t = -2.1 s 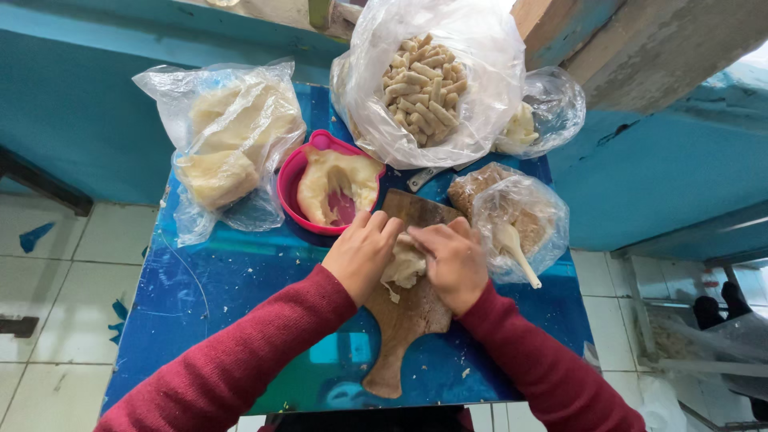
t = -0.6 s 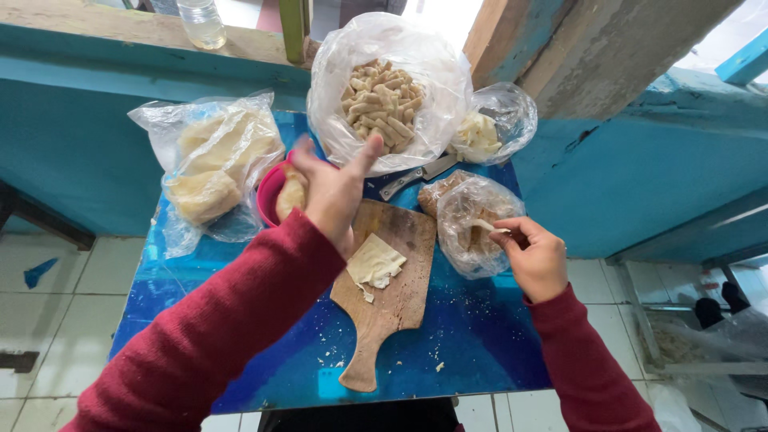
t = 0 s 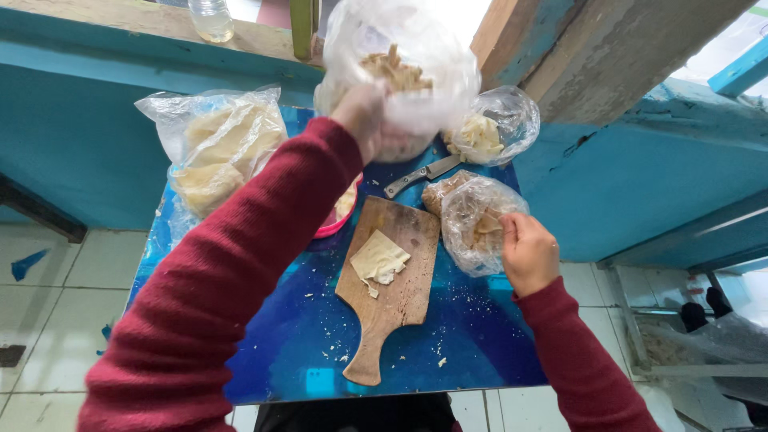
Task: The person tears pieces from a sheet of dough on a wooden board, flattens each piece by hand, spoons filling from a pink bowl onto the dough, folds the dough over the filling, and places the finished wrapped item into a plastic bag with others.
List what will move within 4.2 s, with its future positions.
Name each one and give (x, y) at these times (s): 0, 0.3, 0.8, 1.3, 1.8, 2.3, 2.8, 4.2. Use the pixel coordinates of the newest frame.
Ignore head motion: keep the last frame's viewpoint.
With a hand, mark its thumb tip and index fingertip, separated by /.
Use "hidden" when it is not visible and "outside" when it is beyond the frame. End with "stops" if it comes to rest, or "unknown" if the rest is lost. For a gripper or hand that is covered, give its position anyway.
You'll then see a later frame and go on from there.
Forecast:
cream plastic spoon: (492, 218) (495, 228) (500, 235) (508, 234) (412, 252) (396, 254) (396, 253) (425, 245)
left hand: (385, 83)/(405, 88) (382, 157)/(381, 174) (362, 261)/(351, 254) (360, 262)/(354, 256) (361, 261)/(360, 242) (356, 259)/(350, 256) (348, 252)/(351, 237) (367, 265)/(362, 261)
right hand: (505, 216)/(505, 217) (523, 215)/(515, 219) (536, 227)/(526, 231) (547, 228)/(534, 230) (448, 243)/(436, 245) (424, 253)/(419, 251) (423, 256)/(419, 252) (469, 248)/(456, 247)

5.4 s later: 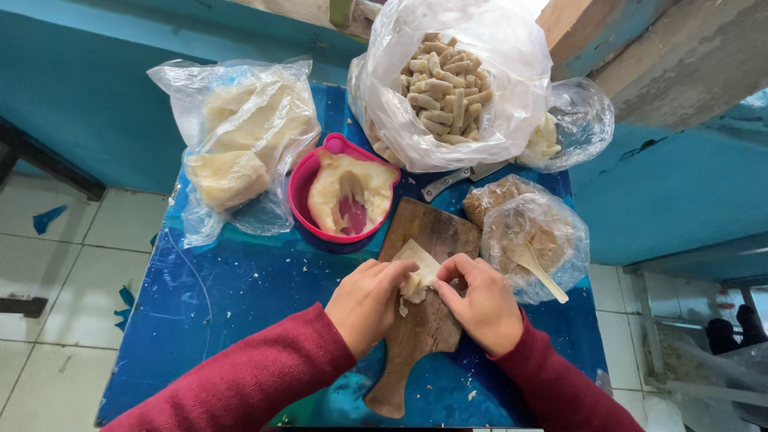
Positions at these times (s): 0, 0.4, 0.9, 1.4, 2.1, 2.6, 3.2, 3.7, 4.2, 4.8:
left hand: (396, 288)/(411, 268) (397, 290)/(415, 267) (411, 286)/(410, 279) (407, 283)/(403, 277) (407, 301)/(404, 283) (400, 279)/(404, 275) (399, 277)/(401, 268) (399, 274)/(402, 267) (402, 273)/(405, 264) (406, 280)/(402, 274)
right hand: (438, 285)/(443, 277) (430, 282)/(427, 261) (428, 277)/(423, 268) (447, 277)/(444, 269) (428, 276)/(427, 270) (431, 281)/(427, 272) (419, 298)/(421, 283) (423, 298)/(417, 282) (423, 287)/(424, 273) (423, 269)/(425, 265)

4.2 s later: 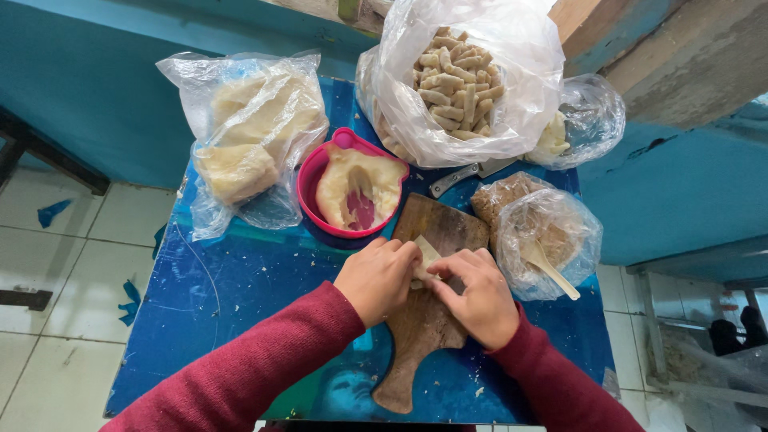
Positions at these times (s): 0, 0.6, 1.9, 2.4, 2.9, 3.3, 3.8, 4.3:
ragged dough wrapper: (424, 262) (422, 258) (420, 254) (420, 253) (423, 250) stops
right hand: (432, 283)/(433, 269) (432, 265)/(434, 261) (426, 268)/(429, 263) (429, 266)/(429, 259) (431, 270)/(425, 260) (429, 260)/(429, 255) (427, 264)/(426, 253) (426, 252)/(427, 247)

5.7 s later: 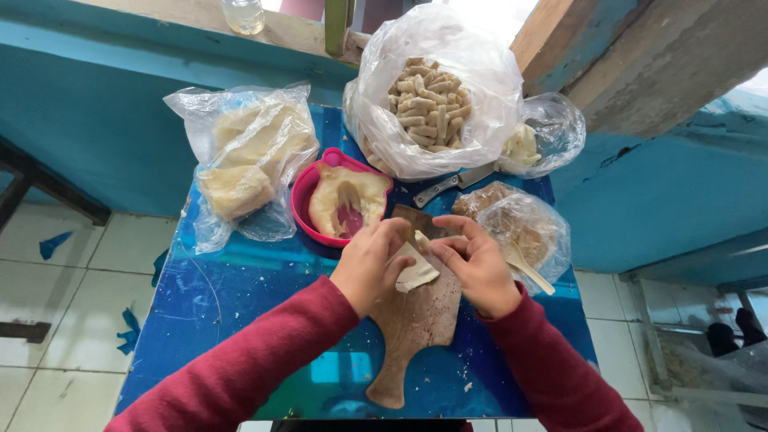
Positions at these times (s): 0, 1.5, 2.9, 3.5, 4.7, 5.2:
cream plastic spoon: (527, 269) (532, 247) (432, 280) (510, 260) stops
square dough wrapper: (415, 271) (414, 271) (411, 271) (414, 270) (407, 265) (410, 256)
left hand: (409, 262)/(407, 229) (395, 270)/(380, 256) (394, 268)/(396, 246) (403, 265)/(404, 244) (393, 283)/(401, 272) (403, 266)/(401, 257)
right hand: (435, 249)/(435, 223) (550, 243)/(539, 241) (447, 295)/(437, 284) (450, 281)/(456, 271) (421, 281)/(418, 271) (418, 266)/(424, 263)

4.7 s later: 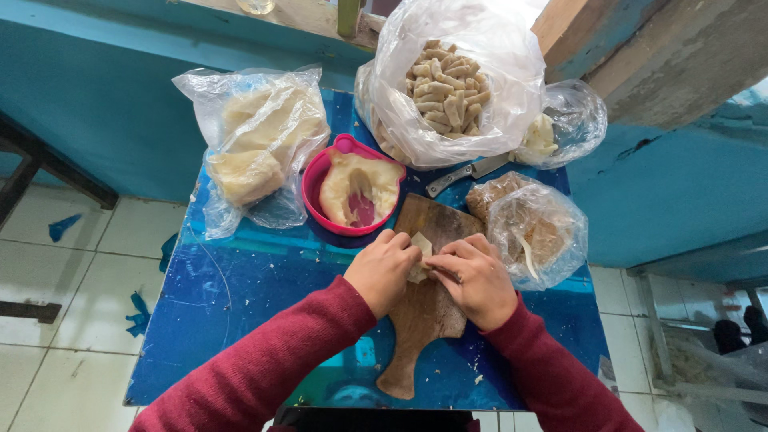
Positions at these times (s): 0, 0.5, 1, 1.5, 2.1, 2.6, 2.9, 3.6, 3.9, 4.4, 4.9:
large plastic bag of dough rolls: (449, 84) (449, 84) (449, 84) (449, 84) (449, 84) (449, 84) (449, 84) (449, 84) (449, 84) (448, 84) (456, 30)
square dough wrapper: (420, 256) (423, 246) (423, 242) (424, 247) (425, 242) (424, 238) (423, 232) (421, 220) (438, 228) (529, 348) (568, 358)
left hand: (405, 273)/(414, 262) (416, 256)/(414, 247) (410, 259)/(412, 253) (409, 250)/(413, 245) (408, 247)/(412, 240) (408, 245)/(412, 238) (410, 244)/(411, 237) (398, 217)/(412, 180) (372, 124)/(360, 102) (407, 89)/(409, 103) outside
right hand: (434, 272)/(431, 262) (431, 257)/(437, 254) (434, 258)/(427, 253) (432, 248)/(429, 245) (432, 239)/(432, 233) (432, 238)/(427, 235) (431, 239)/(429, 234) (425, 230)/(420, 218) (445, 230)/(450, 223) (515, 43)/(530, 54) (541, 357)/(568, 332)

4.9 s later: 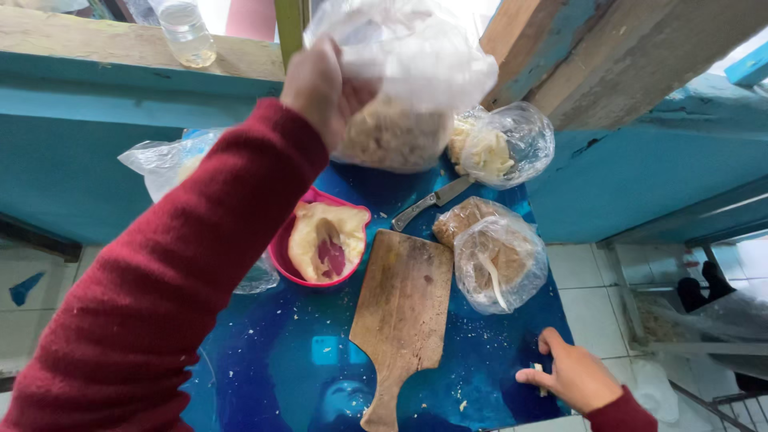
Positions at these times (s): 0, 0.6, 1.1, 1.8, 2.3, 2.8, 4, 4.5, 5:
large plastic bag of dough rolls: (398, 86) (403, 117) (411, 85) (413, 74) (367, 75) (365, 93) (388, 104) stops
left hand: (334, 42)/(360, 43) (354, 108)/(365, 98) (368, 1)/outside outside unknown
right hand: (518, 374)/(540, 346) (487, 161)/(492, 134) (452, 83)/(441, 66) (480, 9)/outside (365, 133)/(354, 84) (369, 161)/(364, 125) (448, 46)/(450, 42) (472, 1)/(460, 31) (485, 12)/(475, 34)

